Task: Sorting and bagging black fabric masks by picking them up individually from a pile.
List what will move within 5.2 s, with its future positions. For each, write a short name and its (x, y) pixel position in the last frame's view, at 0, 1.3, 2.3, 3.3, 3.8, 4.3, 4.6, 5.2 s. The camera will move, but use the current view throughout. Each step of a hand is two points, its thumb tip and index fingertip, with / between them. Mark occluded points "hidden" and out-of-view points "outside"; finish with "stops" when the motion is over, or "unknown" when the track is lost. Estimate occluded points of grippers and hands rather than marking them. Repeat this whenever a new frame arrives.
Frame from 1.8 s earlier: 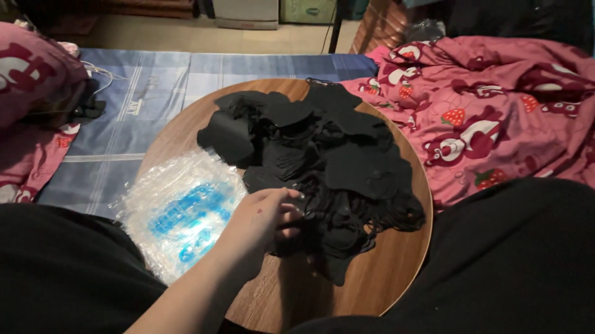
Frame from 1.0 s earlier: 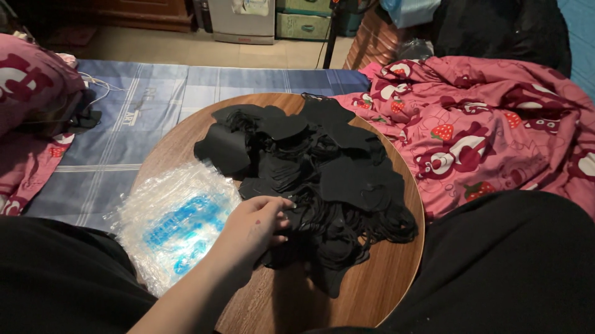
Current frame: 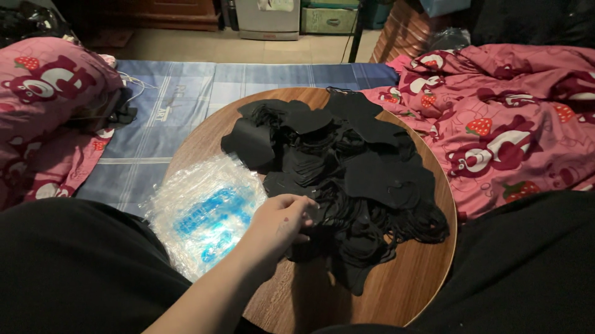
stack of black fabric masks: hidden (325, 181) (226, 150) (306, 165) (306, 176) (308, 181) (324, 187) (330, 196)
black fabric mask: hidden hidden hidden (367, 185) (369, 180) (380, 155) (335, 184) (333, 196)
left hand: (304, 201)/(319, 209) (308, 170)/(324, 182) (208, 141)/(219, 146) (289, 163)/(312, 158) (296, 166)/(314, 169) (300, 172)/(323, 178) (312, 174)/(336, 185) (319, 182)/(342, 196)

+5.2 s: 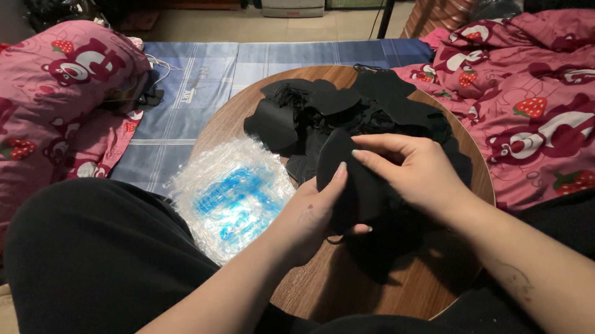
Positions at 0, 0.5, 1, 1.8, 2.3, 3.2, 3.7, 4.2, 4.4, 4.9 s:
stack of black fabric masks: (351, 181) (351, 184) (319, 162) (313, 158) (316, 161) (345, 176) (351, 182) (352, 185) (352, 186) (360, 191)
black fabric mask: hidden hidden hidden (388, 164) (401, 142) (357, 170) (355, 182) (354, 185) hidden hidden
left hand: (341, 166)/(365, 181) (348, 166)/(359, 188) (302, 146)/(315, 166) (299, 151)/(311, 167) (303, 152)/(320, 163) (342, 157)/(357, 177) (348, 165)/(360, 184) (349, 168)/(360, 189) (347, 166)/(359, 192) (354, 179)/(357, 202)
right hand: (364, 160)/(355, 146) (363, 162)/(356, 146) (378, 174)/(390, 168) (384, 184)/(406, 145) (428, 121)/(414, 115) (368, 151)/(366, 128) (361, 159)/(354, 140) (360, 162)/(353, 144) (359, 162)/(354, 140) (346, 168)/(335, 147)

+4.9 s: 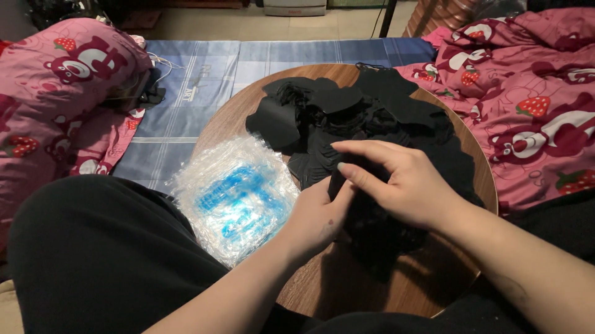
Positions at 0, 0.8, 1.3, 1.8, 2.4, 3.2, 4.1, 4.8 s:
stack of black fabric masks: (361, 190) (295, 145) (302, 150) (304, 149) (305, 151) (320, 164) (325, 169) (350, 179)
black fabric mask: hidden (389, 169) (389, 169) (400, 158) (412, 147) (371, 155) (371, 166) (357, 178)
left hand: (354, 177)/(357, 200) (280, 134)/(298, 154) (287, 137)/(303, 157) (292, 137)/(308, 159) (293, 140)/(313, 162) (325, 149)/(352, 171) (325, 149)/(359, 173) (330, 150)/(363, 186)
right hand: (347, 167)/(335, 145) (373, 198)/(386, 145) (379, 195)/(406, 134) (392, 176)/(420, 130) (426, 127)/(432, 121) (397, 130)/(390, 128) (384, 139)/(381, 134) (363, 155)/(361, 147)

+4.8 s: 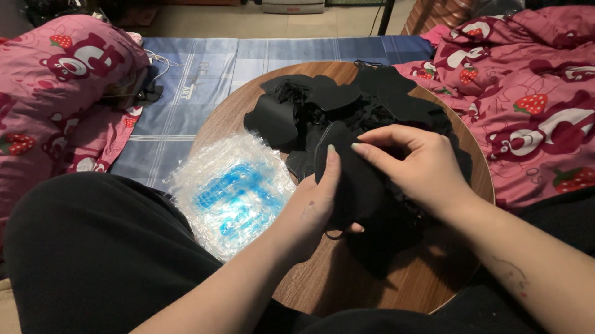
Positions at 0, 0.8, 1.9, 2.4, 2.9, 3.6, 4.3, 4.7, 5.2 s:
stack of black fabric masks: (351, 176) (353, 180) (312, 150) (313, 150) (322, 151) (323, 153) (352, 178) (355, 184) (360, 185)
black fabric mask: hidden hidden hidden (388, 166) (388, 162) (403, 155) (358, 176) (356, 184) hidden
left hand: (332, 147)/(364, 183) (344, 157)/(355, 184) (288, 131)/(304, 158) (305, 137)/(313, 164) (320, 146)/(329, 167) (318, 147)/(324, 178) (348, 157)/(366, 191) (353, 167)/(361, 196) (347, 178)/(350, 193)
right hand: (365, 152)/(363, 144) (362, 153)/(358, 143) (379, 165)/(376, 148) (378, 187)/(394, 138) (381, 182)/(398, 144) (416, 128)/(418, 116) (363, 155)/(358, 133) (361, 158)/(353, 138) (343, 176)/(333, 138)

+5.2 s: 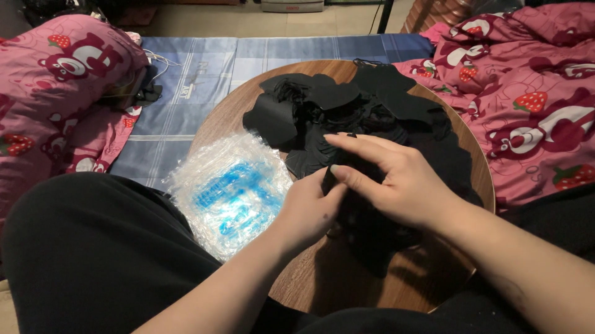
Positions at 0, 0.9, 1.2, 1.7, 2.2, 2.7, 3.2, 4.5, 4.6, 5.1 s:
stack of black fabric masks: (358, 186) (332, 163) (314, 152) (321, 159) (318, 156) (318, 160) (347, 178) (356, 189) (357, 191) (312, 152)
black fabric mask: hidden hidden (385, 169) (382, 165) (391, 165) (372, 157) (352, 176) hidden hidden hidden
left hand: (345, 179)/(348, 193) (322, 147)/(330, 176) (310, 152)/(316, 167) (313, 176)/(309, 157) (312, 174)/(310, 159) (318, 144)/(351, 164) (343, 156)/(364, 186) (353, 182)/(348, 212) (350, 181)/(348, 213) (295, 128)/(313, 163)
right hand: (340, 177)/(331, 139) (373, 169)/(365, 141) (371, 181)/(382, 144) (374, 189)/(390, 132) (394, 151)/(401, 128) (385, 136)/(385, 125) (363, 154)/(358, 139) (346, 183)/(333, 155) (345, 184)/(332, 158) (368, 169)/(370, 132)

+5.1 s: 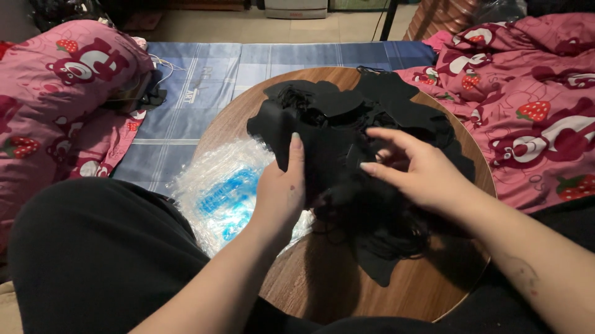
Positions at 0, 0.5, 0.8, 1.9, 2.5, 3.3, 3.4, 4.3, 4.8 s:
stack of black fabric masks: (314, 156) (304, 152) (307, 153) (312, 162) (347, 186) (355, 191) (360, 196) (332, 150) (290, 146)
black fabric mask: hidden (383, 175) (381, 174) (374, 151) (355, 183) hidden hidden hidden hidden
left hand: (298, 132)/(315, 166) (294, 132)/(306, 158) (298, 132)/(308, 157) (299, 139)/(334, 165) (351, 170)/(362, 195) (350, 181)/(354, 206) (350, 199)/(354, 209) (317, 135)/(322, 149) (275, 127)/(294, 149)
right hand: (369, 173)/(372, 136) (380, 196)/(393, 149) (381, 195)/(387, 147) (400, 131)/(400, 114) (364, 164)/(357, 142) (356, 171)/(348, 130) (346, 185)/(335, 149) (384, 164)/(374, 157) (380, 196)/(389, 151)

